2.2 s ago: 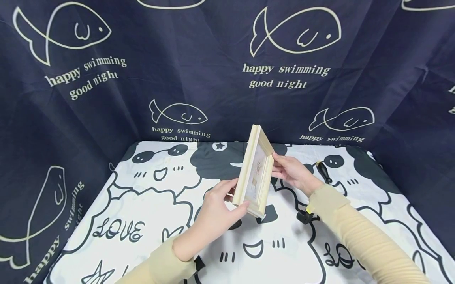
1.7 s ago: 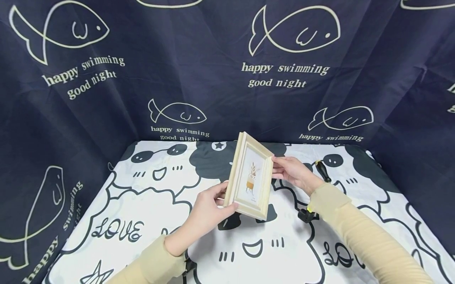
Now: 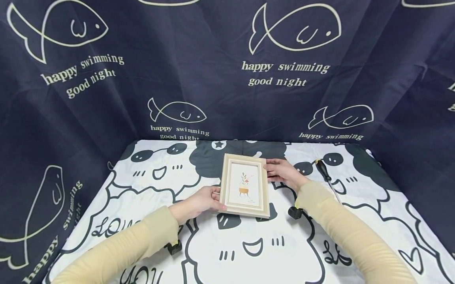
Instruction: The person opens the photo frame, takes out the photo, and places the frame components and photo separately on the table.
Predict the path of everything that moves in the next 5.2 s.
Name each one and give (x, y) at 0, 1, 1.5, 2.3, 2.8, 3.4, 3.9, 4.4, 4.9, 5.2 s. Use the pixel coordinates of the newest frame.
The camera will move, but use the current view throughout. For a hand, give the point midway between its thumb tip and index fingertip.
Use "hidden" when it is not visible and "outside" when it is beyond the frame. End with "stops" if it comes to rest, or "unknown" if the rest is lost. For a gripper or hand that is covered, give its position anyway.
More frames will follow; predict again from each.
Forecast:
light wooden picture frame: (245, 185) (246, 191) (247, 191) (246, 192) (246, 192) (246, 193) (246, 191) (245, 188) (238, 184) (229, 179)
left hand: (230, 202) (234, 211) (233, 211) (229, 193) (231, 182) (229, 182) (229, 182) (227, 178) (219, 173) (211, 168)
right hand: (269, 165) (268, 170) (267, 173) (268, 176) (268, 185) (268, 185) (269, 184) (269, 180) (261, 176) (253, 171)

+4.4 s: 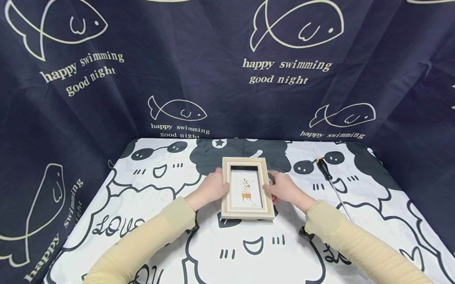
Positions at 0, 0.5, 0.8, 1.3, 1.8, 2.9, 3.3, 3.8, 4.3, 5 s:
light wooden picture frame: (246, 187) (239, 183) (229, 178) (215, 174) (204, 172) (195, 174) stops
left hand: (228, 177) (220, 172) (211, 167) (198, 164) (187, 163) (181, 165) (181, 165) (182, 163) (208, 167) (231, 179)
right hand: (270, 179) (262, 174) (254, 170) (238, 166) (227, 164) (218, 168) (219, 166) (237, 160) (259, 165) (269, 183)

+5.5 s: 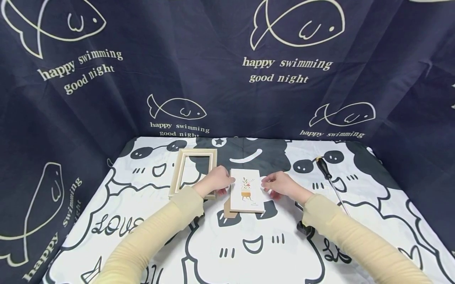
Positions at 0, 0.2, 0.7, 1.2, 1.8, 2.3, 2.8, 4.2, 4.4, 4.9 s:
brown backing board with stand: (229, 209) (229, 209) (229, 209) (229, 209) (229, 209) (229, 209) (229, 209) (229, 209) (230, 199) (233, 194)

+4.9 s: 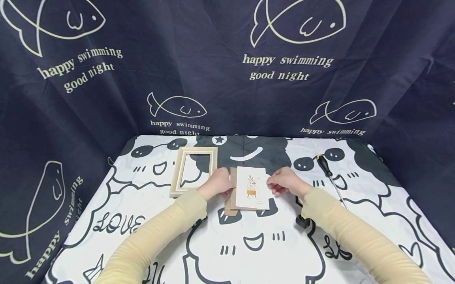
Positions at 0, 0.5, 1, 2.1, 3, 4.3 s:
white photo with flower illustration: (252, 188) (252, 188) (252, 188) (258, 187) (266, 188) (280, 181)
brown backing board with stand: (233, 192) (234, 192) (234, 191) (237, 189) (241, 189) (246, 189)
right hand: (273, 185) (272, 182) (270, 180) (275, 179) (283, 179) (297, 172)

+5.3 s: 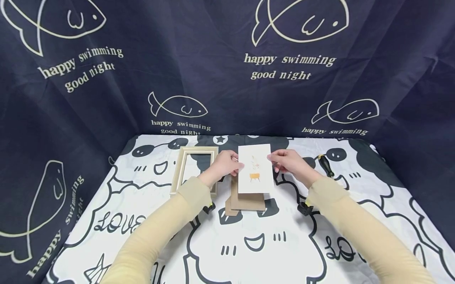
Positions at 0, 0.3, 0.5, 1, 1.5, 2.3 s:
white photo with flower illustration: (255, 169) (252, 167) (251, 167) (247, 168) (245, 172) (246, 172)
left hand: (246, 163) (243, 162) (242, 162) (238, 165) (236, 167) (236, 171)
right hand: (273, 159) (269, 157) (268, 157) (264, 161) (261, 165) (261, 167)

